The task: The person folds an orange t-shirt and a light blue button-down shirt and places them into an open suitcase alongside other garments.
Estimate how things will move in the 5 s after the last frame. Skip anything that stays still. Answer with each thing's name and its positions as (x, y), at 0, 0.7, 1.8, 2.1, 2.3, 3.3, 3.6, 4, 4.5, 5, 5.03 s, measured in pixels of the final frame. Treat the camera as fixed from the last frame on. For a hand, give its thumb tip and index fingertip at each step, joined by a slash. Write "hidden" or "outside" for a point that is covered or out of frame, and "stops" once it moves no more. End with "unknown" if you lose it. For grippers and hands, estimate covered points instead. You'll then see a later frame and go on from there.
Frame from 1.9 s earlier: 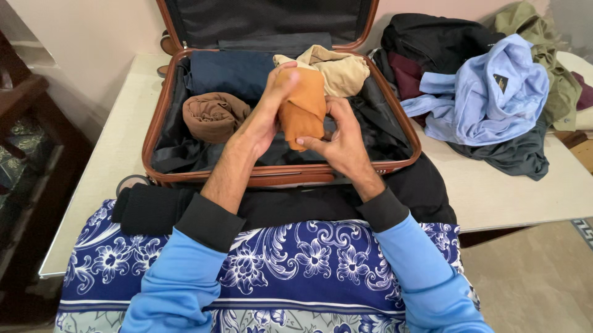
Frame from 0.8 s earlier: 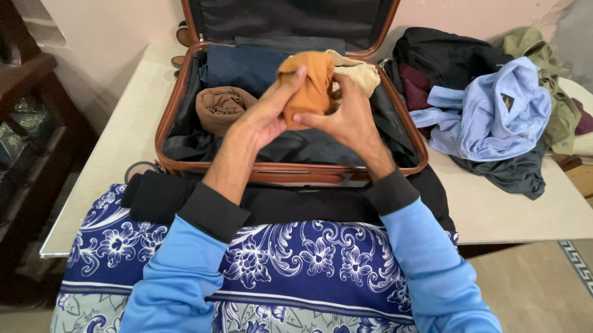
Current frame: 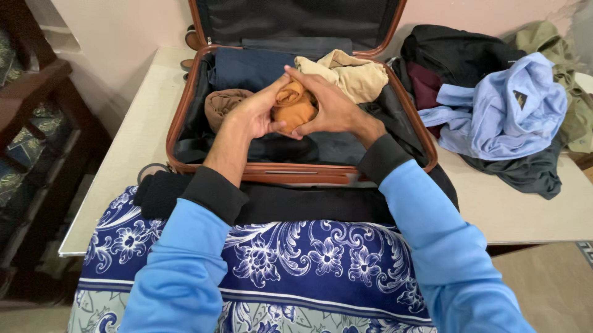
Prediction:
rolled orange t-shirt: (293, 107) (290, 122) (284, 117) (305, 117) (320, 108) (263, 80) (223, 92) (235, 118) stops
rolled brown garment: (225, 107) (236, 110) (243, 114) (252, 118) (264, 121) (295, 112) stops
left hand: (286, 74)/(297, 96) (249, 119)/(239, 97) (251, 130)/(259, 95) (264, 128)/(264, 102) (277, 123)/(277, 107) (243, 105)/(246, 81) (197, 55)/(199, 46) (224, 128)/(228, 86) (217, 125)/(232, 99) (214, 121)/(229, 94) (214, 121)/(229, 94)
right hand: (297, 137)/(286, 67) (299, 135)/(268, 113) (272, 117)/(287, 93) (294, 109)/(307, 92) (312, 99)/(326, 83) (256, 60)/(270, 59) (213, 66)/(229, 72) (216, 101)/(231, 91) (251, 136)/(246, 104) (248, 136)/(254, 96) (248, 137)/(255, 100)

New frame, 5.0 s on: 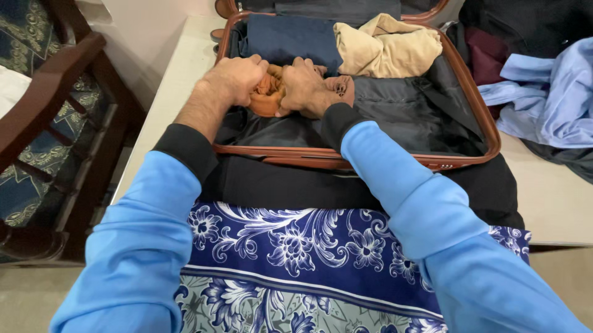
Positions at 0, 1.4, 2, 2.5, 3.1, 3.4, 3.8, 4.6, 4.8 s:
rolled orange t-shirt: (267, 93) (265, 90) (272, 120) (332, 115) (351, 125) (417, 125) (431, 133) (413, 94) (407, 95)
left hand: (244, 100)/(260, 69) (243, 110)/(258, 59) (254, 150)/(253, 105) (311, 146)/(309, 86) (340, 154)/(343, 103) (404, 151)/(394, 102) (419, 155)/(415, 117) (401, 113)/(411, 71) (395, 112)/(404, 75)
right hand: (279, 117)/(288, 75) (272, 113)/(266, 63) (288, 144)/(265, 103) (349, 145)/(324, 90) (367, 153)/(350, 105) (439, 153)/(412, 105) (455, 156)/(431, 116) (426, 103)/(416, 67) (417, 101)/(408, 69)

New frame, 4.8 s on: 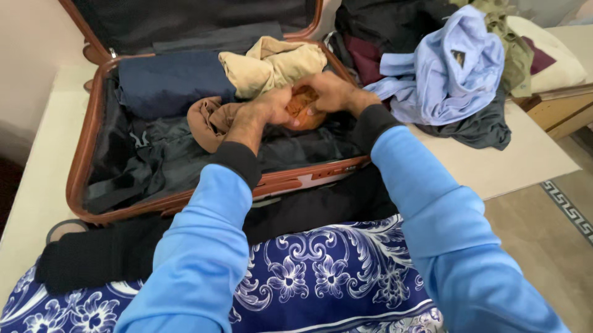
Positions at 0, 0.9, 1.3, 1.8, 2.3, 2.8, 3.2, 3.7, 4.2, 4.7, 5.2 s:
rolled orange t-shirt: (304, 108) (171, 112) (164, 139) (162, 140) (167, 133) (178, 135) (157, 131) stops
left hand: (296, 127)/(295, 91) (148, 126)/(135, 101) (133, 149)/(130, 128) (142, 151)/(133, 132) (153, 156)/(135, 127) (169, 160)/(154, 120) (206, 107)/(198, 112) (203, 108)/(198, 107) (205, 107)/(203, 105) (215, 136)/(204, 109) (220, 141)/(201, 106)
right hand: (311, 113)/(295, 86) (171, 130)/(144, 85) (153, 152)/(139, 113) (163, 155)/(148, 117) (171, 156)/(146, 117) (239, 140)/(229, 99) (234, 143)/(222, 109) (233, 137)/(213, 117) (235, 141)/(207, 125) (232, 136)/(212, 107) (227, 130)/(212, 102)

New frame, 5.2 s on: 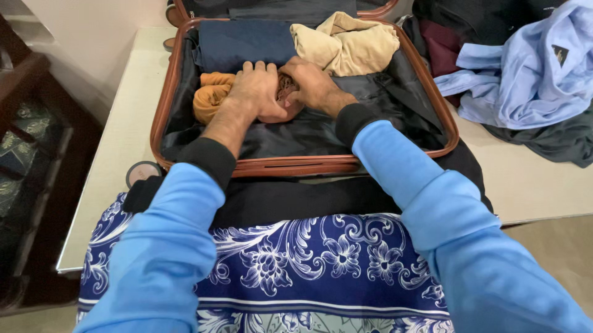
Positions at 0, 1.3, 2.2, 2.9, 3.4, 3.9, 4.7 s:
rolled brown garment: (281, 98) (301, 89) (301, 89) (301, 89) (301, 89) (301, 89) hidden
light blue button-down shirt: (536, 69) (536, 69) (536, 69) (564, 51) (592, 20) (418, 43) (304, 84)
beige garment: (345, 45) (345, 40) (357, 36) (371, 39) stops
left hand: (282, 114)/(269, 76) (312, 59)/(315, 38) (324, 50)/(325, 21) (513, 80)/(525, 67) (585, 53)/outside outside (292, 99)/(274, 100)
right hand: (289, 104)/(280, 73) (352, 52)/(348, 33) (376, 74)/(363, 33) (526, 73)/outside outside outside (326, 95)/(338, 75)

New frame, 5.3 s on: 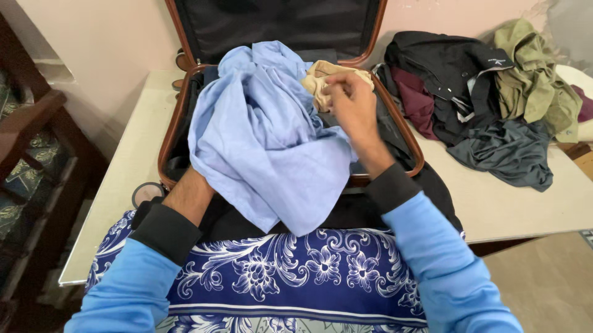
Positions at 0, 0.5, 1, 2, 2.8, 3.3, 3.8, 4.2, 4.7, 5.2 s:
light blue button-down shirt: (264, 139) (256, 141) (271, 171) (244, 176) (225, 174) (260, 146) (266, 122) (269, 109) (270, 101) (307, 136)
left hand: (244, 104)/(270, 105) (241, 99)/(265, 101) (191, 92)/(211, 101) (237, 91)/(248, 99) (202, 66)/(217, 77) (237, 23)/(257, 24) (186, 34)/(175, 35) (283, 163)/(280, 123) (188, 99)/(197, 90) (39, 122)/(54, 121)
right hand: (327, 90)/(325, 79) (331, 102)/(307, 114) (410, 153)/(402, 153) (244, 170)/(222, 148) (268, 111)/(284, 96) (352, 50)/(363, 20) (338, 23)/(340, 12) (293, 146)/(300, 152) (326, 94)/(309, 94) (455, 109)/(459, 92)

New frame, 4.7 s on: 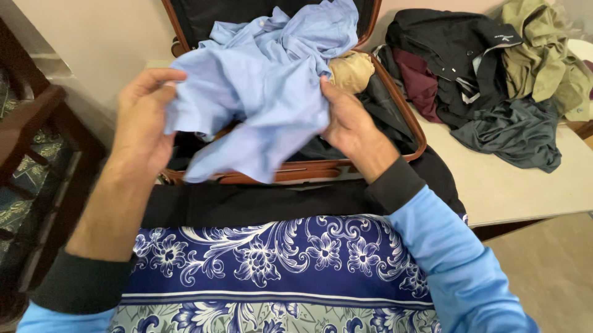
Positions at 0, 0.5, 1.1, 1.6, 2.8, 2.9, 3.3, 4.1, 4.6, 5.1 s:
light blue button-down shirt: (264, 91) (302, 125) (308, 125) (300, 117) (280, 124) (282, 126) stops
left hand: (177, 91)/(186, 81) (28, 119)/(43, 118) (57, 118)/(52, 105) (264, 161)/(263, 153) (257, 100)/(253, 85) (241, 89)/(231, 74) (245, 83)/(260, 84) (275, 107)/(267, 94) (250, 103)/(256, 98) (270, 109)/(266, 91)
right hand: (321, 81)/(304, 82) (456, 93)/(460, 74) (545, 52)/(528, 54) (278, 212)/(266, 165) (271, 133)/(273, 101) (273, 106)/(270, 87) (285, 97)/(280, 78) (274, 121)/(280, 105) (284, 105)/(279, 92) (277, 108)/(271, 97)

